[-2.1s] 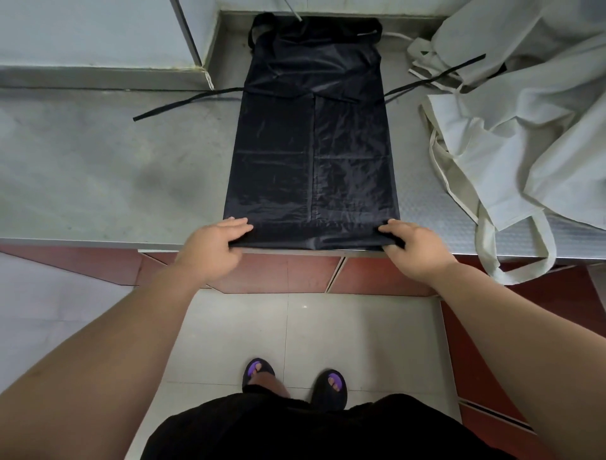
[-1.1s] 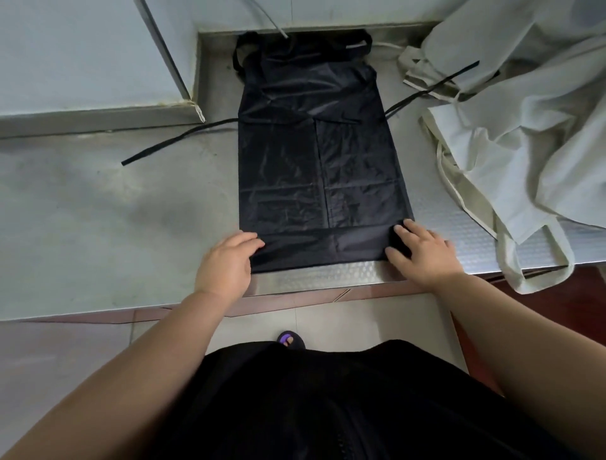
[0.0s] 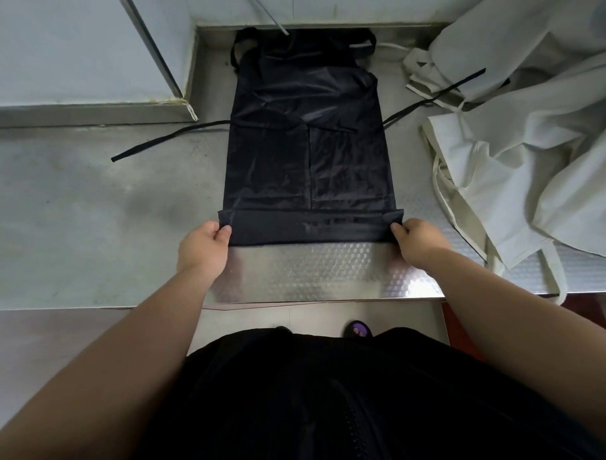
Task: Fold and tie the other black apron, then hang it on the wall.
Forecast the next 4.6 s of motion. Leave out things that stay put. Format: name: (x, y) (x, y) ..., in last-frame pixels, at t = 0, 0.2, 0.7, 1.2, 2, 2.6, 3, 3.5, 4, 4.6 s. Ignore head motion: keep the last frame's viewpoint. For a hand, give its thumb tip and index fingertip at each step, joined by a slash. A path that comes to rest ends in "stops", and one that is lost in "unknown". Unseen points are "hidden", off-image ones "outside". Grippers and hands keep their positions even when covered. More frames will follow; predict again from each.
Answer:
black apron: (309, 150) (309, 149) (308, 148) (307, 134) (304, 134) (304, 121) (303, 119) (305, 127) (313, 161) (298, 187)
left hand: (223, 225)/(224, 237) (226, 227)/(216, 227) (256, 252)/(239, 210) (230, 203)/(235, 207) (228, 211)/(247, 193) (239, 182)/(237, 176) (233, 180)/(231, 166) (254, 205)/(250, 180) (235, 231)/(249, 220) (237, 244)/(244, 221)
right hand: (394, 221)/(400, 240) (397, 222)/(402, 231) (377, 232)/(375, 209) (382, 202)/(392, 192) (374, 199)/(372, 184) (371, 177)/(386, 165) (376, 166)/(384, 142) (363, 183)/(369, 167) (392, 233)/(379, 220) (359, 229)/(362, 214)

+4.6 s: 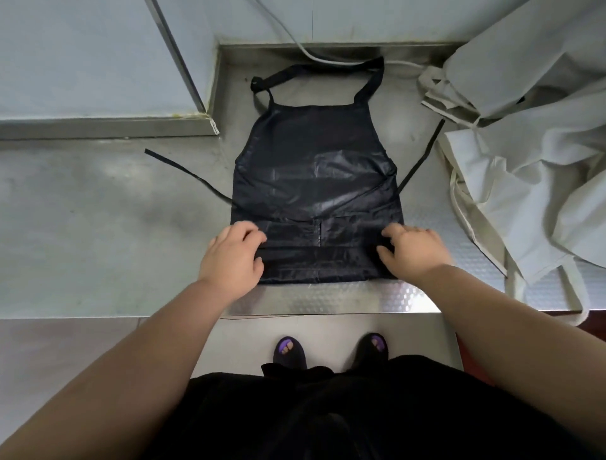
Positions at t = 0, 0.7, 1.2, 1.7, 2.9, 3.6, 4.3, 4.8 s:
black apron: (318, 201) (317, 201) (316, 202) (315, 185) (314, 170) (315, 182) (316, 189) (319, 190)
left hand: (258, 256)/(264, 234) (258, 257)/(237, 225) (260, 282)/(250, 258) (232, 235)/(232, 246) (254, 222)/(256, 208) (240, 217)/(238, 211) (288, 228)/(296, 210) (318, 231)/(316, 206)
right hand: (378, 243)/(381, 228) (382, 240)/(406, 234) (377, 286)/(375, 250) (393, 235)/(400, 225) (372, 230)/(373, 205) (390, 216)/(394, 210) (385, 217)/(395, 221) (391, 199)/(398, 196)

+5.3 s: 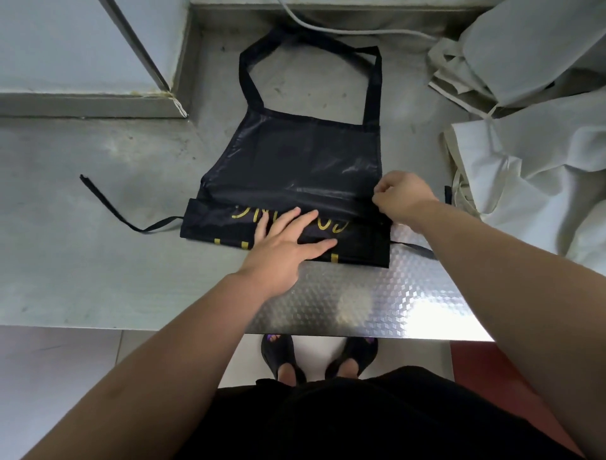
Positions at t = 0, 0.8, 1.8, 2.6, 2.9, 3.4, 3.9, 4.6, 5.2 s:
black apron: (298, 190) (299, 190) (292, 184) (296, 182) (297, 178) (300, 191) (309, 194) (299, 219) (282, 219)
left hand: (284, 250)/(337, 229) (300, 244)/(325, 203) (235, 217)/(239, 213) (240, 183)/(217, 172) (236, 187)/(237, 157) (253, 213)/(263, 197) (256, 183)/(243, 167) (265, 204)/(240, 204) (218, 212)/(197, 181)
right hand: (379, 193)/(376, 196) (390, 216)/(384, 219) (343, 232)/(354, 226) (379, 213)/(399, 197) (364, 212)/(351, 184) (335, 226)/(359, 212) (386, 206)/(388, 190) (345, 217)/(368, 208) (320, 229)/(339, 205)

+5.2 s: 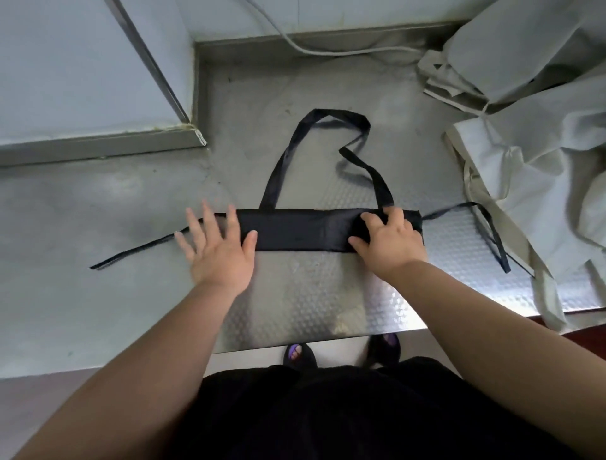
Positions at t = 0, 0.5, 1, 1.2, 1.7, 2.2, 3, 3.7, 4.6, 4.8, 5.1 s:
black apron: (312, 230) (321, 231) (336, 232) (344, 233) (341, 228) (326, 233) (327, 239) (324, 239) (329, 241) (329, 242) (322, 243)
left hand: (250, 231)/(225, 205) (270, 223)/(249, 209) (288, 244)/(301, 234) (284, 248)/(296, 240) (283, 241)/(305, 223) (283, 251)/(299, 232) (324, 221)/(317, 219) (321, 217)/(319, 217) (324, 221)/(333, 216) (322, 224)/(333, 216) (321, 219)/(332, 218)
right hand: (351, 234)/(363, 209) (344, 235)/(349, 208) (345, 234)/(354, 206) (370, 228)/(405, 226) (371, 219)/(387, 209) (368, 240)/(356, 219) (329, 226)/(325, 213) (323, 224)/(322, 226) (334, 210)/(334, 227) (323, 204)/(331, 228) (319, 231)/(334, 237)

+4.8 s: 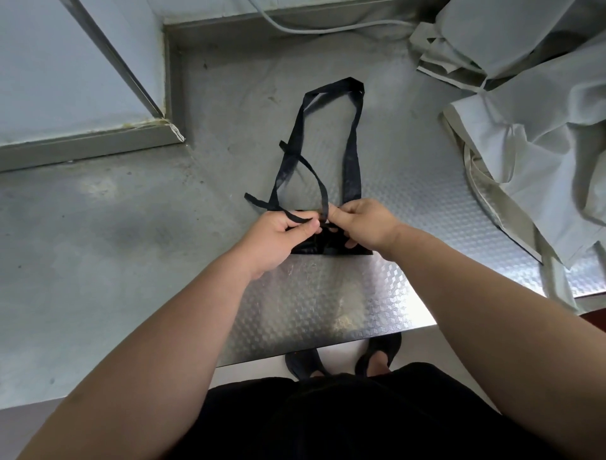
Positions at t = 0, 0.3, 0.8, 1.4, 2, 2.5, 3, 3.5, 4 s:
black apron: (326, 241) (319, 242) (321, 240) (321, 239) (325, 235) (326, 239) (315, 234) (319, 234) (312, 214)
left hand: (317, 222)/(330, 213) (316, 217)/(328, 215) (314, 221)/(321, 211) (311, 216)/(320, 210) (310, 224)/(315, 218) (315, 227)/(320, 222) (295, 221)/(300, 224) (271, 220)/(274, 225) (255, 209)/(259, 209)
right hand: (317, 200)/(327, 225) (315, 230)/(332, 234) (319, 216)/(317, 226) (326, 203)/(336, 213) (380, 194)/(368, 213) (322, 199)/(343, 225) (335, 211)/(345, 225) (359, 209)/(368, 225) (361, 204)/(361, 205)

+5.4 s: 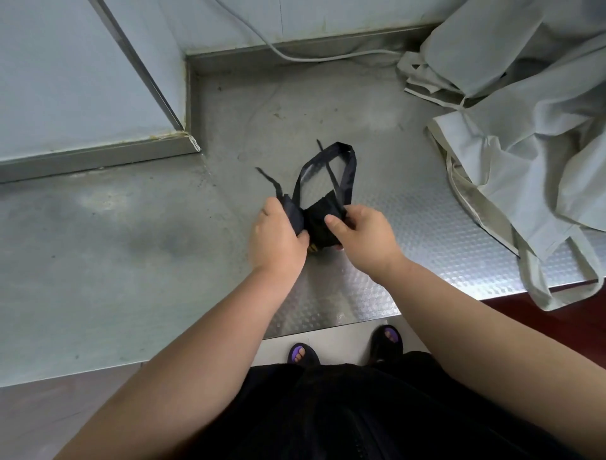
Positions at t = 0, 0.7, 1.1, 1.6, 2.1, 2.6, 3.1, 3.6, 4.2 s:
black apron: (317, 221) (308, 225) (309, 234) (303, 240) (302, 247) (306, 250) (306, 257) (316, 251) (306, 236)
left hand: (304, 224)/(278, 210) (299, 214)/(298, 206) (293, 213)/(295, 211) (293, 211)/(292, 205) (293, 216)/(298, 205) (298, 219)/(304, 221) (306, 223)/(316, 224) (312, 222)/(318, 216) (281, 230)/(287, 227)
right hand: (329, 214)/(328, 223) (309, 217)/(315, 199) (311, 213)/(311, 208) (306, 220)/(299, 217) (302, 223)/(303, 224) (308, 216)/(312, 217) (302, 241)/(308, 230) (317, 229)/(307, 222) (334, 216)/(342, 214)

